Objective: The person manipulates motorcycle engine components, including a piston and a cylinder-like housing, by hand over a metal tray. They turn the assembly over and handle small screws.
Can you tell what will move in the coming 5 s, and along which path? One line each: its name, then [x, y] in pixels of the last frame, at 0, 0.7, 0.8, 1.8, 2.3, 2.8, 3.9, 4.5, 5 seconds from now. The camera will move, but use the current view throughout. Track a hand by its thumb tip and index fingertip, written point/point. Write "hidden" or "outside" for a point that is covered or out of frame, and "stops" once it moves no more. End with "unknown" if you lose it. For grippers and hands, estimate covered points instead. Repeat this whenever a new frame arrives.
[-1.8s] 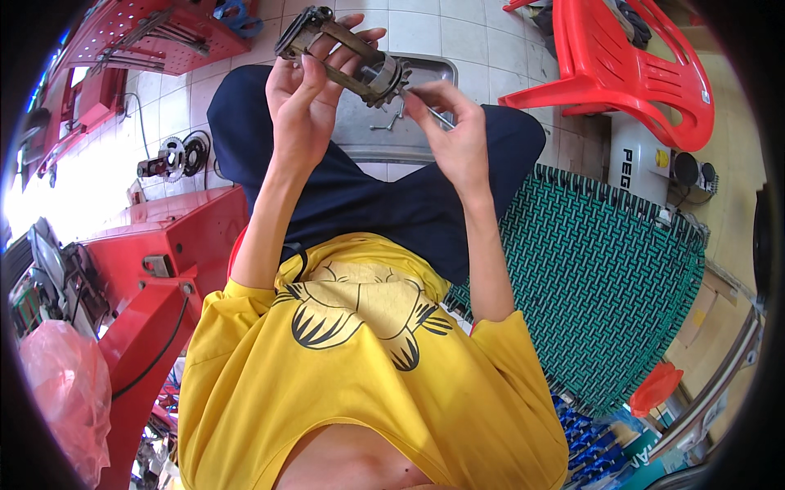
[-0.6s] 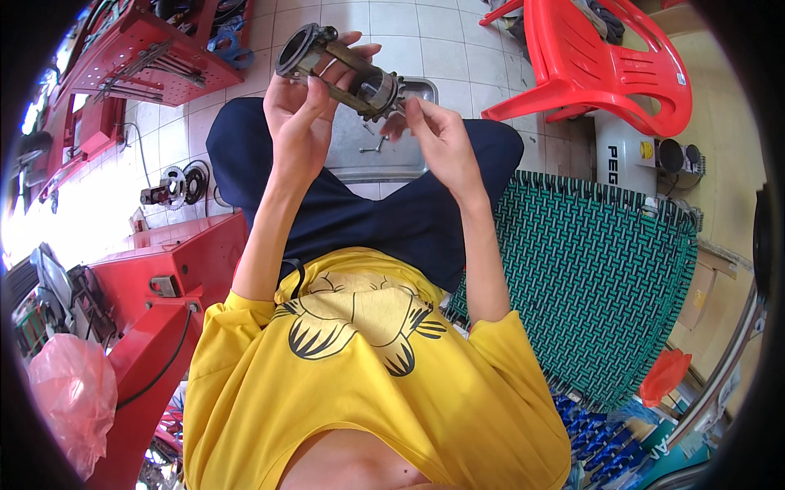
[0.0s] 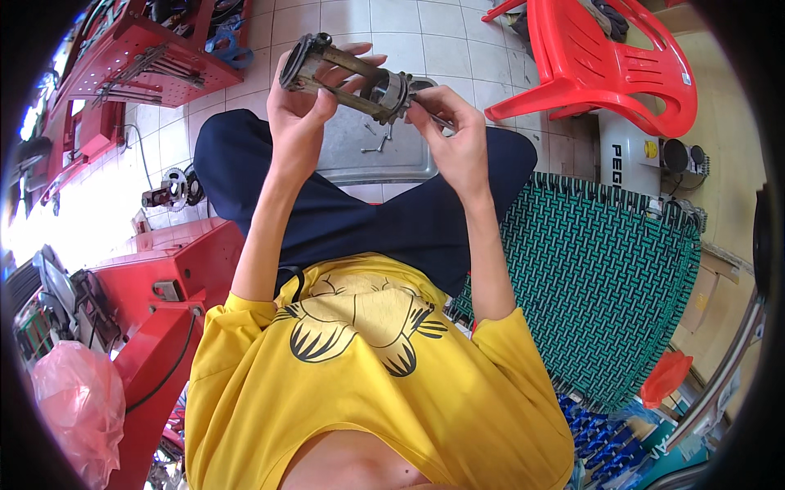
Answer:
cylindrical metal housing with toothed end: [346, 78] [357, 69] [357, 68] [362, 45] [357, 52] [355, 58] [357, 59] [358, 60] [357, 66]
long metal hex key: [439, 119] [447, 94] [449, 95] [454, 76] [425, 71] [451, 91] [452, 91] [452, 88] [449, 95]
left hand: [326, 89]/[344, 42] [334, 71]/[352, 42] [335, 68]/[353, 40] [334, 41]/[353, 17] [326, 50]/[350, 21] [328, 55]/[348, 27] [341, 67]/[348, 26] [350, 80]/[353, 25] [356, 92]/[350, 35]
right hand: [407, 106]/[408, 105] [424, 84]/[425, 82] [427, 81]/[428, 78] [429, 57]/[430, 58] [421, 77]/[421, 74] [418, 74]/[418, 76] [419, 77]/[417, 77] stops

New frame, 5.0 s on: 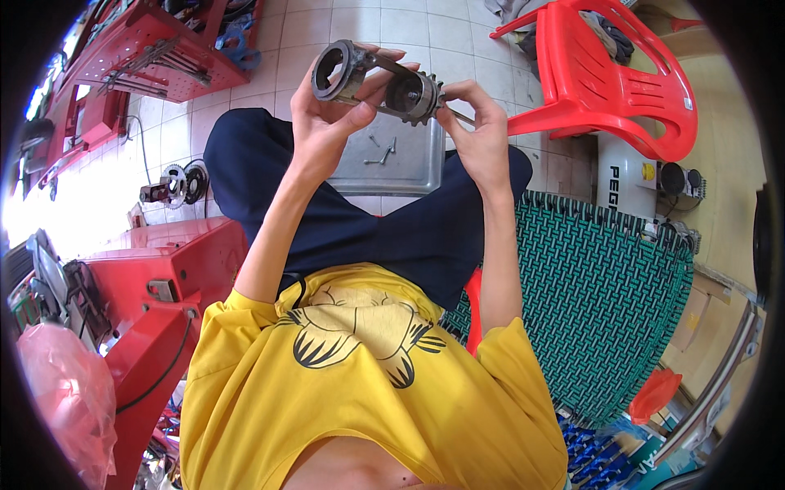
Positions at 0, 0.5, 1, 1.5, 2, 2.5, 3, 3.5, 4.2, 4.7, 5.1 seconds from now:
cylindrical metal housing with toothed end: [377, 82] [369, 87] [374, 89] [379, 89] [377, 90] [375, 92] [375, 93] [377, 95] stops
long metal hex key: [460, 115] [459, 114] [454, 116] [454, 114] [439, 102] [441, 111] [452, 125] [449, 123] [435, 117] stops
right hand: [435, 100]/[431, 95] [429, 100]/[426, 95] [425, 109]/[420, 105] [431, 99]/[424, 95] [422, 105]/[421, 102] [422, 109]/[418, 110] [426, 109]/[425, 108] [423, 117]/[424, 109] [417, 120]/[413, 118] [417, 120]/[414, 117] [414, 125]/[415, 119]

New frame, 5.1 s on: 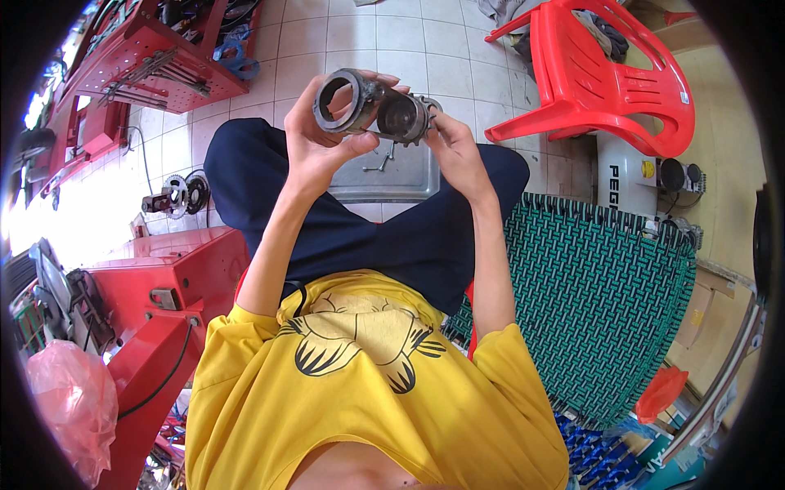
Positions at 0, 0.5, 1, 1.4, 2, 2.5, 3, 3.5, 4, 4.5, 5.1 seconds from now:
cylindrical metal housing with toothed end: [370, 107] [368, 102] [369, 105] [369, 108] [365, 108] [355, 102] [355, 84] [349, 84] [323, 119] [337, 161] [344, 170]
long metal hex key: [434, 124] [442, 127] [441, 129] [426, 127] [419, 131] [417, 134] [412, 121] [430, 126] [426, 146] [405, 165] [402, 166]
left hand: [381, 140]/[367, 73] [377, 130]/[358, 73] [377, 131]/[362, 77] [377, 130]/[363, 79] [370, 128]/[357, 81] [352, 112]/[346, 68] [339, 83]/[346, 58] [328, 80]/[337, 57] [312, 114]/[312, 109] [347, 153]/[329, 158] [354, 167]/[331, 164]
right hand: [409, 131]/[410, 125] [412, 127]/[421, 119] [417, 121]/[417, 122] [413, 126]/[407, 127] [406, 137]/[404, 135] [405, 132]/[404, 133] [403, 116]/[400, 125] [420, 123]/[424, 121] [432, 128]/[421, 130] [400, 148]/[398, 154] [399, 160]/[414, 152]

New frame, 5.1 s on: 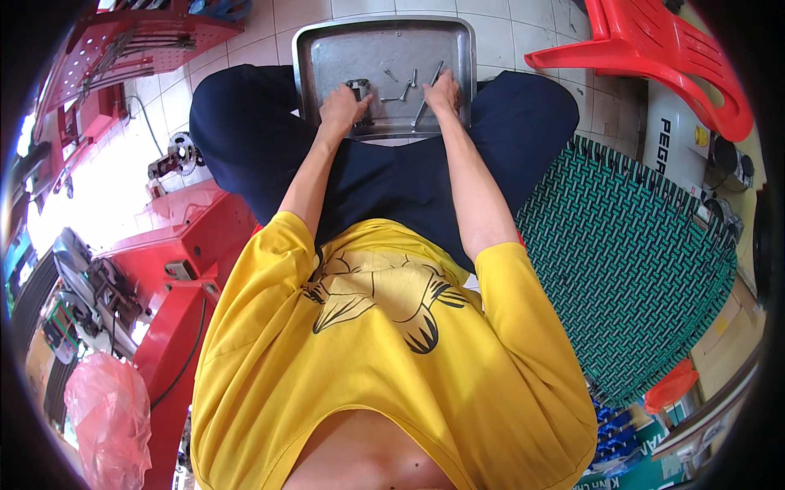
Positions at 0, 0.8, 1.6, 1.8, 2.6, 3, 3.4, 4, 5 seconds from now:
small silver bolt: [390, 99] [385, 101] [420, 69] [400, 66] [382, 49] [384, 36] [380, 13] outside [389, 1]
left hand: [370, 98]/[344, 95] [385, 132]/[377, 123] [383, 108]/[383, 105] [393, 77]/[389, 77] [388, 57]/[382, 56] [389, 46]/[386, 49] [390, 26]/[383, 34] [387, 10]/[390, 28] [398, 18]/[390, 22]
right hand: [424, 86]/[442, 77] [389, 104]/[391, 93] [421, 73]/[420, 71] [411, 64]/[413, 60] [389, 50]/[394, 46] [393, 45]/[396, 58] [391, 26]/[394, 34] [391, 17]/[398, 14] [397, 14]/[399, 19]

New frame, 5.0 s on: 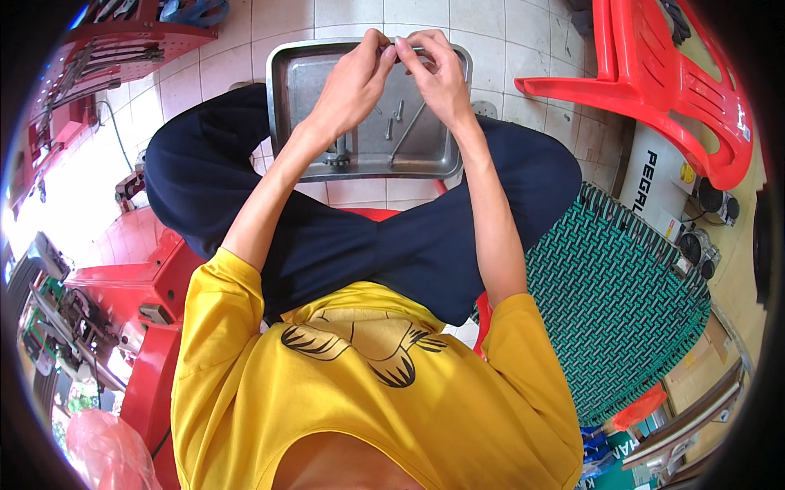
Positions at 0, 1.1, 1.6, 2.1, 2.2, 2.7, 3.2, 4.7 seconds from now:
small silver bolt: [397, 47] [386, 59] stops
left hand: [396, 51]/[384, 52] [381, 63]/[367, 64] [381, 67]/[367, 62] stops
right hand: [396, 45]/[395, 48] [387, 54]/[386, 54] [387, 63]/[387, 58] [388, 59]/[385, 60] [385, 62]/[385, 63] [389, 60]/[387, 58] [385, 65]/[386, 66] [393, 58]/[392, 56]

